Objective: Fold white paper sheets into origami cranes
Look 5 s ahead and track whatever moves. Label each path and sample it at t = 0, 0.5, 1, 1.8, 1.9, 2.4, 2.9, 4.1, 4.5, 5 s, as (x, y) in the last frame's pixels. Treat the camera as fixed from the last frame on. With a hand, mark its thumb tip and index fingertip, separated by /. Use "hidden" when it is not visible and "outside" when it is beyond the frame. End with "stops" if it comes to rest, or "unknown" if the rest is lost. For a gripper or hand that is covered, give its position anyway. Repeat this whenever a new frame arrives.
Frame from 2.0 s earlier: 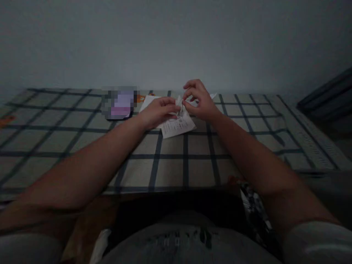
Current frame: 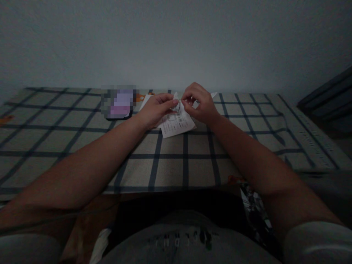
white origami crane: (178, 104) (179, 102) (179, 102) (178, 96) (179, 96) (177, 100) (179, 98) (177, 97) (179, 100) (179, 97)
left hand: (180, 101)/(177, 103) (180, 105)/(175, 98) (178, 99)/(173, 96) (173, 93)/(167, 98) (174, 94)/(167, 98) (173, 104)/(171, 99) (173, 102)/(169, 96) (171, 93)/(172, 98) (175, 100)/(174, 101) (177, 96)/(173, 101)
right hand: (178, 101)/(181, 102) (177, 98)/(179, 101) (178, 102)/(182, 101) (178, 95)/(183, 96) (178, 95)/(184, 95) (180, 102)/(183, 94) (181, 96)/(184, 94) (178, 92)/(184, 93) (178, 99)/(182, 97) (182, 92)/(183, 96)

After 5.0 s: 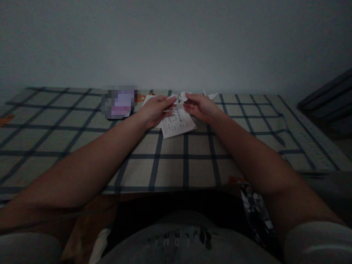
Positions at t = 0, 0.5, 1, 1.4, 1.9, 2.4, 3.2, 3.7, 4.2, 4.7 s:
white origami crane: (180, 98) (179, 97) (179, 99) (179, 102) (178, 100) (176, 105) (179, 103) (176, 100) stops
left hand: (178, 96)/(174, 102) (175, 96)/(173, 100) (174, 98)/(173, 99) (178, 102)/(178, 104) (175, 98)/(174, 99) (179, 108)/(180, 109) (176, 102)/(176, 103) (175, 100)/(174, 99) (175, 99)/(174, 101) (177, 100)/(172, 102)
right hand: (182, 93)/(184, 96) (183, 91)/(184, 95) (183, 95)/(186, 97) (177, 99)/(185, 100) (180, 97)/(186, 99) (175, 102)/(177, 105) (179, 95)/(181, 95) (181, 100)/(179, 97) stops

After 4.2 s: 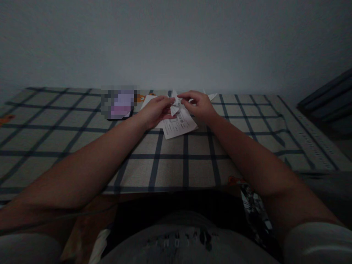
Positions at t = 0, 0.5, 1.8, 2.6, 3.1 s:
white origami crane: (176, 103) (176, 102) (205, 98) (219, 95) hidden
left hand: (175, 100)/(174, 102) (177, 101)/(172, 102) (182, 99)/(182, 99) (183, 105)/(184, 104) (197, 121)/(198, 112)
right hand: (180, 102)/(177, 98) (179, 102)/(177, 98) (203, 98)/(201, 98) (215, 97)/(212, 93) (221, 98)/(217, 98)

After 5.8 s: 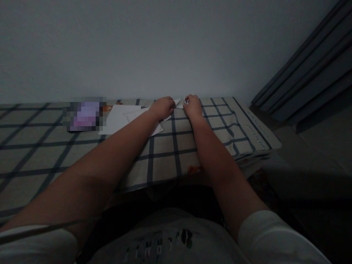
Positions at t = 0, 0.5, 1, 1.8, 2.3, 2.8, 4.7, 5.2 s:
white origami crane: (178, 103) (171, 103) (162, 105) (162, 105) (162, 105) (162, 105) hidden hidden
printed white paper sheet: (157, 128) (157, 128) (149, 131) (152, 128) (149, 118) (157, 107) stops
stack of printed paper: hidden hidden hidden (131, 136) (131, 136) (131, 128) (134, 131) (133, 130)
left hand: (172, 109)/(175, 108) (166, 107)/(169, 104) (135, 109)/(137, 105) (133, 113)/(136, 106) (125, 104)/(130, 104) (138, 120)/(137, 120) (140, 123)/(136, 120) (139, 122)/(133, 117)
right hand: (186, 104)/(185, 100) (178, 101)/(176, 100) (136, 126)/(136, 122) unknown

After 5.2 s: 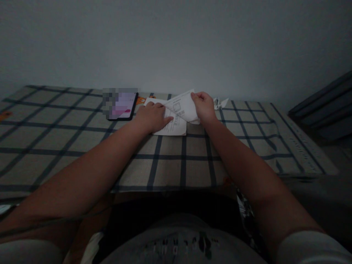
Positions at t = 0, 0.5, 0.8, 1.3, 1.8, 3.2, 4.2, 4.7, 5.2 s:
printed white paper sheet: (183, 106) (184, 107) (186, 107) (188, 104) (193, 101) (200, 90) (165, 97) (166, 93) (170, 96)
stack of printed paper: (174, 126) (174, 126) (174, 126) (173, 125) (171, 125) (167, 124) stops
left hand: (173, 117)/(165, 111) (174, 118)/(167, 111) (174, 118)/(166, 111) (173, 118)/(165, 111) (174, 116)/(163, 112) (175, 119)/(169, 108) (166, 93)/(174, 96) (161, 93)/(171, 93) (173, 100)/(175, 98)
right hand: (190, 91)/(193, 99) (192, 92)/(195, 100) (196, 94)/(199, 100) (200, 89)/(202, 98) (211, 85)/(210, 94) (221, 80)/(211, 83) (172, 111)/(172, 112) (177, 106)/(180, 111) (180, 102)/(183, 107)

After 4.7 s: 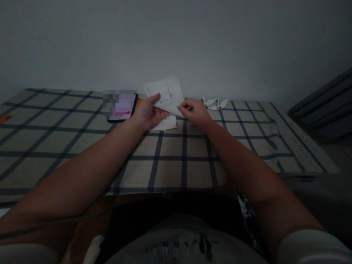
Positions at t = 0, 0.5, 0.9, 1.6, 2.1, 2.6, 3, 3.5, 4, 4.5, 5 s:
printed white paper sheet: (166, 95) (170, 97) (167, 96) (165, 94) (167, 93) (169, 100) (169, 102) stops
left hand: (161, 94)/(170, 94) (173, 101)/(175, 99) (173, 104)/(173, 99) (172, 104)/(171, 98) (172, 105)/(172, 99) (173, 105)/(172, 101) (173, 105)/(172, 102) (173, 104)/(171, 101) (174, 104)/(171, 100) (172, 105)/(172, 102) (172, 105)/(173, 103)

